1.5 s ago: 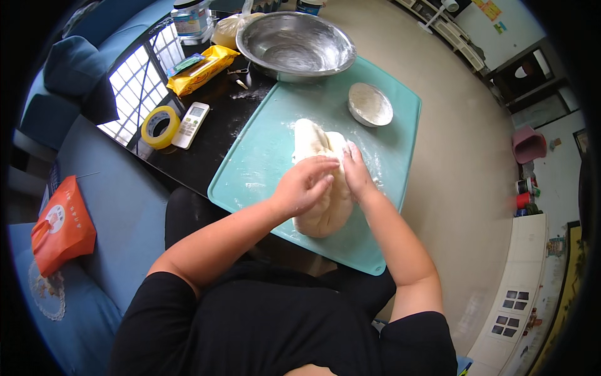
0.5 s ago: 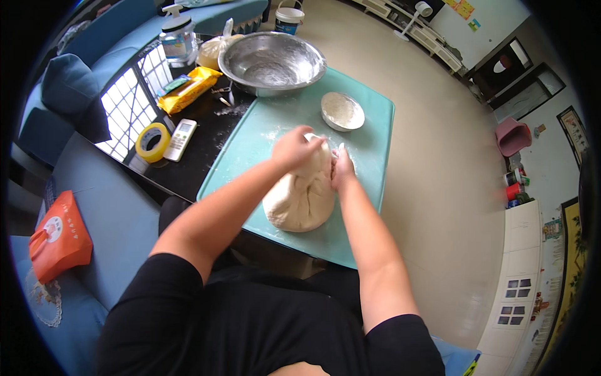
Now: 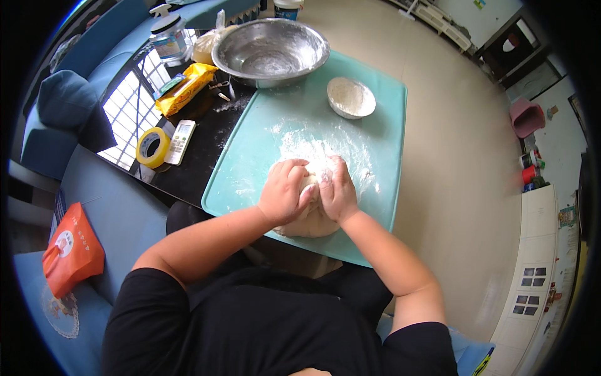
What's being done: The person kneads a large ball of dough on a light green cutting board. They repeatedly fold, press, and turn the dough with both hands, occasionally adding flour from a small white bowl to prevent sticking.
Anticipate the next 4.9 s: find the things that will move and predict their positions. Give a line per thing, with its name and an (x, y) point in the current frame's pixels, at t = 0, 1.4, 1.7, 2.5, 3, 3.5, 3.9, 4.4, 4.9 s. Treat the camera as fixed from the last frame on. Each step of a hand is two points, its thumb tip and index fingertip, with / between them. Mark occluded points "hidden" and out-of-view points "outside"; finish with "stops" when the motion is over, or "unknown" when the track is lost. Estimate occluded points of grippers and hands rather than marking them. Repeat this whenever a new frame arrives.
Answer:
large white ball of dough: (308, 202) (304, 201) (304, 183) (305, 177) (308, 196) (307, 162) (302, 178) (309, 186) (310, 157)
left hand: (310, 187)/(308, 168) (311, 208)/(318, 184) (317, 146)/(316, 140) (315, 127)/(309, 122) (307, 209)/(307, 174) (312, 126)/(306, 114) (310, 145)/(303, 130) (317, 192)/(315, 159) (320, 118)/(312, 117)
right hand: (319, 178)/(331, 156) (314, 205)/(325, 182) (322, 140)/(326, 139) (319, 141)/(326, 128) (316, 202)/(316, 175) (320, 141)/(324, 120) (312, 165)/(321, 141) (314, 195)/(324, 167) (321, 137)/(332, 120)

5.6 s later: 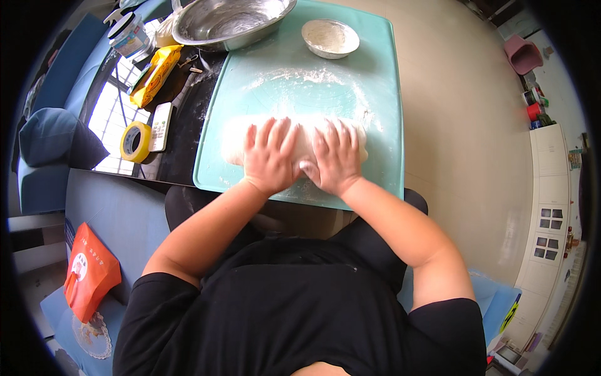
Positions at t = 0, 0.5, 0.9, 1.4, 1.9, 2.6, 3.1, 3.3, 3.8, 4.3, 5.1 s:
large white ball of dough: (296, 146) (298, 117) (299, 103) (284, 106) (293, 128) (303, 120) (301, 119) (302, 113) (305, 123) (297, 119) (297, 157)
left hand: (303, 158)/(296, 124) (304, 103)/(296, 86) (285, 39)/(280, 38) (269, 110)/(272, 117) (328, 111)/(323, 96) (336, 90)/(334, 86) (290, 187)/(280, 139) (289, 169)/(287, 139) (301, 105)/(290, 95) (298, 71)/(273, 61) (296, 148)/(292, 133)
right hand: (301, 162)/(314, 127) (305, 105)/(316, 89) (321, 117)/(335, 84) (308, 123)/(325, 96) (304, 159)/(327, 149) (294, 150)/(310, 146) (325, 184)/(313, 164) (319, 165)/(314, 143) (308, 110)/(319, 86) (302, 83)/(311, 63) (302, 155)/(315, 123)

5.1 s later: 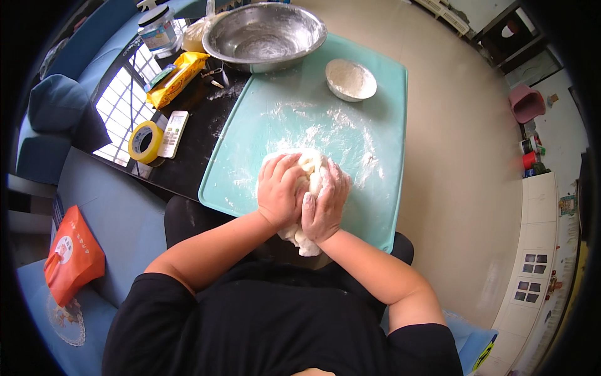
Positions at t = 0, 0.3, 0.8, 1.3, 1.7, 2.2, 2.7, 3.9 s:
large white ball of dough: (304, 193) (308, 166) (320, 150) (309, 154) (308, 146) (314, 146) (308, 165) (305, 171)
left hand: (304, 184)/(302, 169) (315, 128)/(308, 118) (321, 104)/(308, 103) (301, 98)/(306, 105) (306, 109)/(299, 104) (328, 110)/(305, 97) (308, 145)/(311, 125) (306, 170)/(308, 145)
right hand: (309, 192)/(326, 164) (319, 133)/(330, 120) (349, 112)/(335, 112) (300, 125)/(309, 100) (316, 104)/(314, 97) (345, 101)/(336, 110) (314, 143)/(324, 128) (307, 175)/(315, 152)

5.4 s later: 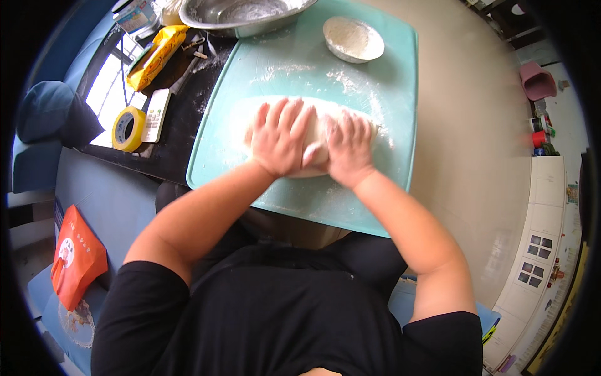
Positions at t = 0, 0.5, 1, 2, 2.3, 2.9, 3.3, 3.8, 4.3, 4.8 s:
large white ball of dough: (306, 136) (308, 99) (304, 158) (312, 118) (298, 153) (301, 109) (304, 123) (289, 147) stops
left hand: (318, 142)/(309, 105) (316, 68)/(304, 59) (313, 169)/(306, 133) (316, 82)/(306, 80) (296, 152)/(292, 118) (307, 79)/(298, 78) (276, 100)/(265, 88) (254, 155)/(244, 137) (257, 160)/(247, 137) (260, 157)/(250, 132)
right hand: (322, 145)/(323, 114) (320, 86)/(328, 61) (304, 175)/(320, 141) (328, 82)/(336, 82) (302, 157)/(312, 127) (319, 78)/(321, 79) (343, 132)/(359, 113) (358, 102)/(369, 90) (342, 38)/(343, 38) (338, 66)/(331, 60)

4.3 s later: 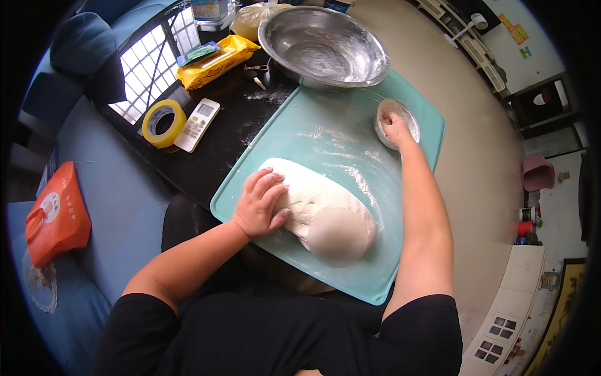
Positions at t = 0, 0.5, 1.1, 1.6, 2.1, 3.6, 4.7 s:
large white ball of dough: (317, 207) (318, 207) (321, 208) (334, 183) (346, 159) (336, 194) (333, 193)
left hand: (285, 210)/(285, 187) (289, 209)/(289, 184) (291, 207)/(291, 182) (323, 184)/(336, 146) (321, 176)/(306, 155) (371, 167)/(358, 168) (351, 197)/(342, 197)
right hand: (385, 117)/(385, 115) (376, 145)/(371, 137) (342, 187)/(329, 178) (338, 229)/(367, 189) (364, 197)/(392, 175) (321, 207)/(324, 206) (302, 237)/(309, 235)

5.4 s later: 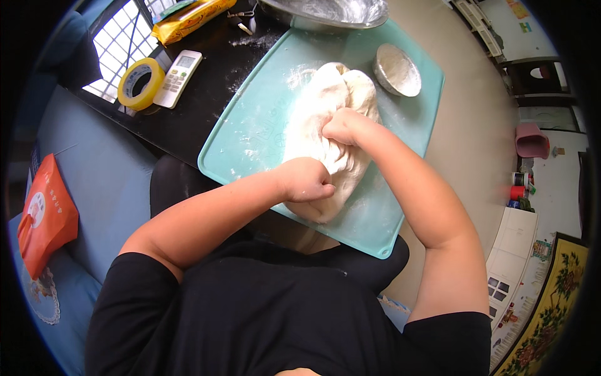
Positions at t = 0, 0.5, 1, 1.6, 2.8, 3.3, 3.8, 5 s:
large white ball of dough: (329, 141) (332, 135) (329, 137) (325, 162) (328, 158) (313, 176) (319, 170) (331, 123)
left hand: (328, 191)/(322, 192) (328, 154)/(318, 170) (337, 53)/(326, 60) (314, 185)/(344, 137) (353, 161)/(353, 123) (315, 224)/(324, 194) (323, 217)/(333, 183) (355, 81)/(346, 78)
right hand: (329, 134)/(335, 137) (325, 119)/(330, 120) (377, 88)/(369, 82) (324, 187)/(353, 128) (358, 170)/(359, 153) (346, 93)/(354, 76) (358, 131)/(337, 135) (360, 76)/(366, 81)

